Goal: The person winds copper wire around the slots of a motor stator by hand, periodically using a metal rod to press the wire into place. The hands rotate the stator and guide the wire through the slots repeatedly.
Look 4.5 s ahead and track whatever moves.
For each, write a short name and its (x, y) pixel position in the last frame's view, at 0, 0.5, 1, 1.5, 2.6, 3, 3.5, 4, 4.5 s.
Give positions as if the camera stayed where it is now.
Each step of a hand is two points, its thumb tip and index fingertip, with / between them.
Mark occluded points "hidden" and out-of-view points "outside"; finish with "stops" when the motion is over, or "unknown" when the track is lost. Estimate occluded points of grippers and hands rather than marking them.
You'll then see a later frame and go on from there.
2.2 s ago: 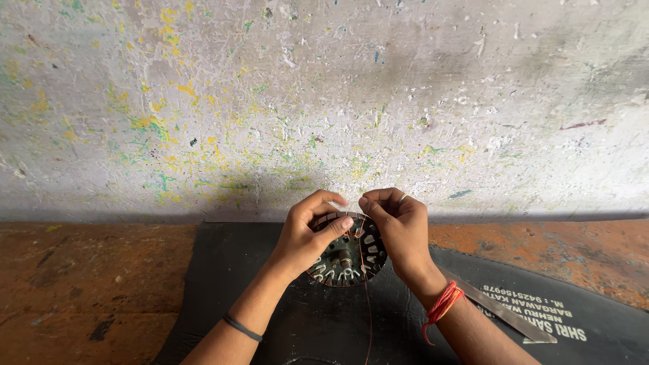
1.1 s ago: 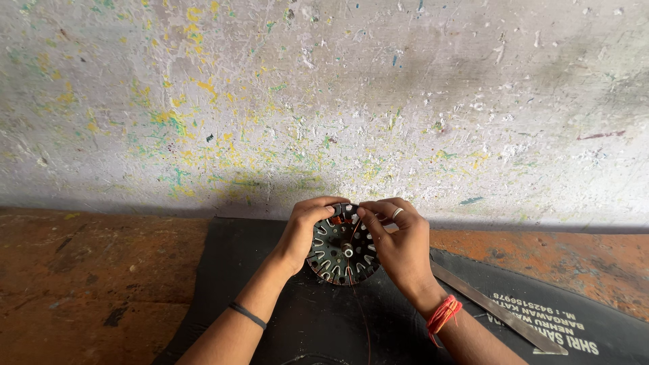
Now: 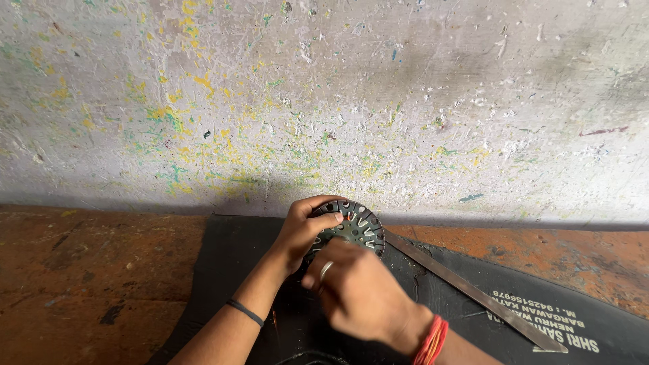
round slotted motor stator: (353, 231) (346, 242) (347, 243) (345, 242) (328, 252) (312, 259) (315, 249) (318, 245) (302, 248)
thin copper wire: (307, 284) (310, 289) (326, 297) outside stops
long flat metal strip: (475, 294) (475, 294) (475, 294) (475, 294) (434, 278) (397, 197) (488, 146) (437, 138) (400, 227)
left hand: (340, 218)/(348, 206) (343, 218)/(345, 208) (350, 223)/(349, 209) (344, 218)/(345, 209) (326, 198)/(324, 210) (311, 209)/(318, 203) (321, 197)/(322, 212) (325, 196)/(329, 213) (311, 202)/(341, 220)
right hand: (328, 289)/(315, 285) outside/(297, 363) outside (394, 224)/(400, 227) (410, 267)/(412, 252) (409, 204)/(403, 215) (432, 184)/(422, 185) (390, 191)/(387, 214) (365, 209)/(363, 205)

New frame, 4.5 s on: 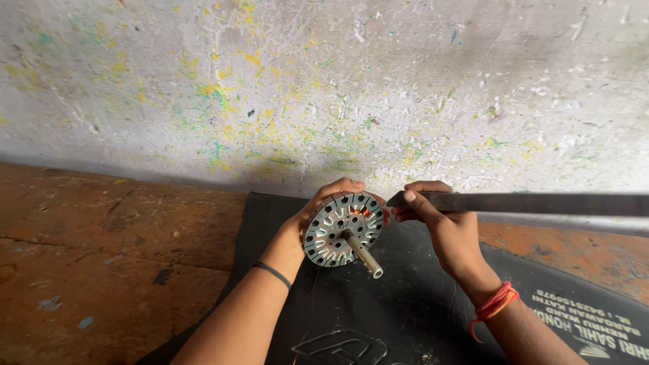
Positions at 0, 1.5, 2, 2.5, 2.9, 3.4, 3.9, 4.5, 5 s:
round slotted motor stator: (343, 230) (344, 229) (344, 229) (346, 230) (347, 229) (348, 229) (359, 225) (395, 229) (397, 230)
long flat metal strip: (517, 204) (496, 275) (499, 281) (496, 281) (493, 284) (491, 287) (570, 144) (613, 95) (568, 149)
left hand: (355, 184)/(383, 205) (357, 180)/(368, 201) (357, 179)/(366, 196) (362, 184)/(375, 201) (362, 183)/(379, 203) (366, 184)/(385, 200) (352, 173)/(358, 195) (392, 181)/(373, 214) (397, 206)/(403, 203)
right hand: (411, 195)/(407, 191) (386, 213)/(382, 200) (384, 217)/(381, 203) (390, 218)/(385, 207) (387, 218)/(383, 208) (385, 218)/(383, 209) (446, 204)/(439, 200) (497, 168)/(469, 185) (469, 168)/(443, 177)

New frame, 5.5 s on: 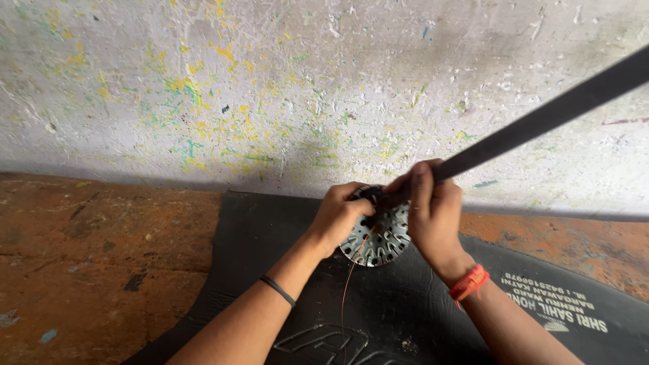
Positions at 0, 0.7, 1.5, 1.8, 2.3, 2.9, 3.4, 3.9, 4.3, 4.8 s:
round slotted motor stator: (374, 228) (375, 230) (373, 229) (373, 227) (375, 228) (367, 231) (372, 231) (387, 235) stops
thin copper wire: (347, 284) (347, 284) (347, 284) (347, 284) (347, 284) (383, 289) (374, 282) (393, 282) (396, 282) (400, 283)
long flat metal strip: (517, 133) (559, 134) (455, 174) (504, 234) (545, 284) stops
left hand: (371, 209)/(378, 205) (373, 209)/(379, 206) (359, 200)/(371, 203) (358, 200)/(372, 199) (358, 197)/(373, 192) (376, 204)/(373, 202) (378, 210)/(372, 199) (397, 217)/(391, 208) (399, 217)/(400, 193) (387, 212)/(398, 199)
right hand: (421, 165)/(408, 178) (428, 166)/(410, 181) (440, 186)/(456, 189) (466, 238)/(477, 238) (441, 196)/(441, 192) (397, 245)/(386, 235) (387, 222)/(379, 214) (409, 181)/(407, 175) (407, 179)/(404, 176) (413, 177)/(407, 177)

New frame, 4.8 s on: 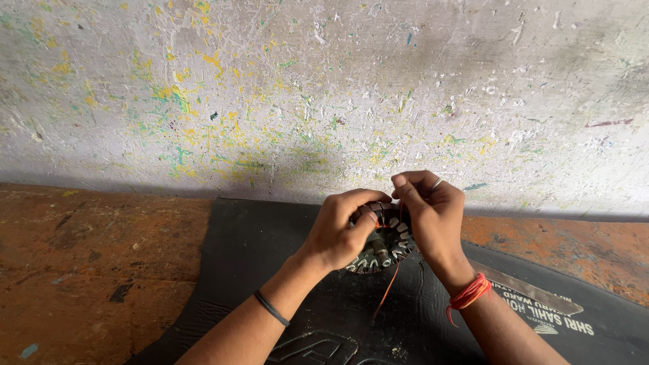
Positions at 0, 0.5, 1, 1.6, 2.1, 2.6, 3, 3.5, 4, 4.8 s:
round slotted motor stator: (377, 240) (367, 234) (362, 233) (364, 233) (363, 234) (365, 230) (362, 233) (360, 234) (362, 234) (364, 227)
thin copper wire: (389, 286) (383, 287) (380, 288) (384, 289) (383, 291) (332, 257) (335, 273) (344, 267) (328, 271) (300, 327)
left hand: (374, 215)/(385, 202) (370, 203)/(373, 196) (349, 192)/(365, 206) (363, 209)/(370, 209) (360, 210)/(364, 191) (359, 206)/(363, 194) (365, 207)/(362, 196) (351, 199)/(356, 193) (357, 195)/(359, 192) (362, 193)/(363, 188)
right hand: (399, 179)/(394, 180) (391, 191)/(389, 186) (382, 198)/(380, 192) (379, 207)/(381, 208) (377, 208)/(381, 220) (337, 326)/(331, 318) (421, 211)/(427, 216) (380, 225)/(373, 207) (373, 215)/(375, 212) (335, 299)/(325, 298)

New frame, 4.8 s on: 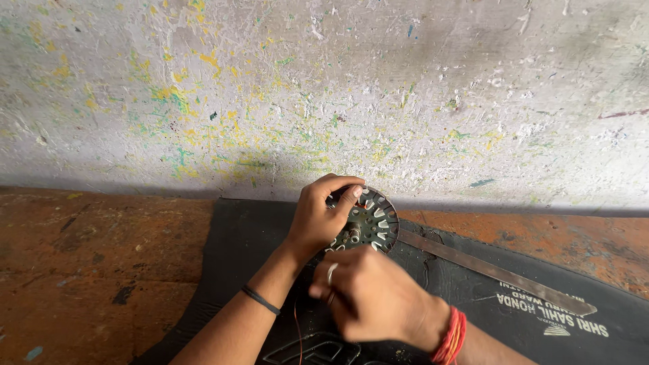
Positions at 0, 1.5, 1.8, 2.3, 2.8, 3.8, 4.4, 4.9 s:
round slotted motor stator: (363, 223) (354, 218) (354, 219) (362, 225) (367, 226) (363, 231) (345, 225) (346, 222)
thin copper wire: (299, 324) (360, 248) (369, 292) (384, 293) (375, 289) (373, 291) (340, 288) (325, 304)
left hand: (360, 189)/(361, 183) (365, 205)/(359, 182) (362, 207)/(358, 183) (355, 215)/(367, 212) (373, 209)/(377, 182) (365, 211)/(370, 199) (342, 199)/(352, 194) (338, 198)/(348, 198)
right hand: (332, 296)/(322, 295) (356, 247)/(372, 246) (358, 262)/(358, 271) (394, 192)/(386, 199) (391, 184)/(388, 190) (391, 192)/(379, 194) (379, 220)/(369, 202) (313, 289)/(348, 295)

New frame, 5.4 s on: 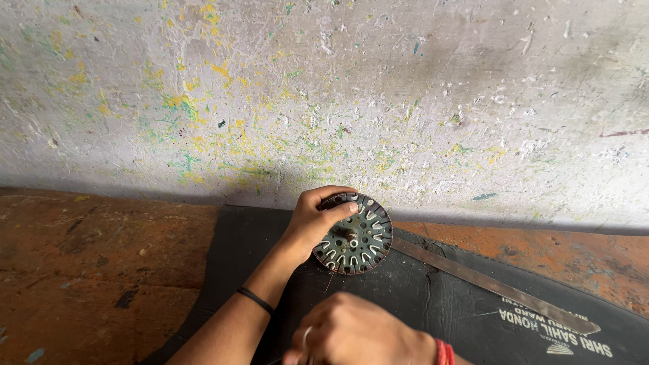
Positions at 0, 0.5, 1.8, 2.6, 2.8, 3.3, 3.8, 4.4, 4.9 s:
round slotted motor stator: (352, 234) (353, 233) (366, 227) (365, 237) (370, 239) (367, 240) (366, 240) (367, 243) (363, 239)
thin copper wire: (330, 281) (327, 273) (320, 288) (362, 276) (363, 274) (364, 281) (367, 285) (366, 294) (348, 315)
left hand: (356, 209)/(358, 195) (357, 210)/(358, 199) (369, 227)/(373, 200) (379, 220)/(385, 204) (380, 227)/(380, 199) (371, 226)/(381, 213) (373, 224)/(376, 219) (376, 226)/(377, 221) (365, 205)/(368, 215)
right hand: outside/(324, 358) (350, 290)/(335, 281) (336, 292)/(331, 283) (387, 198)/(390, 193) (391, 196)/(395, 192) (393, 204)/(389, 199) (394, 210)/(392, 204) (395, 213)/(393, 209) (398, 209)/(385, 202)

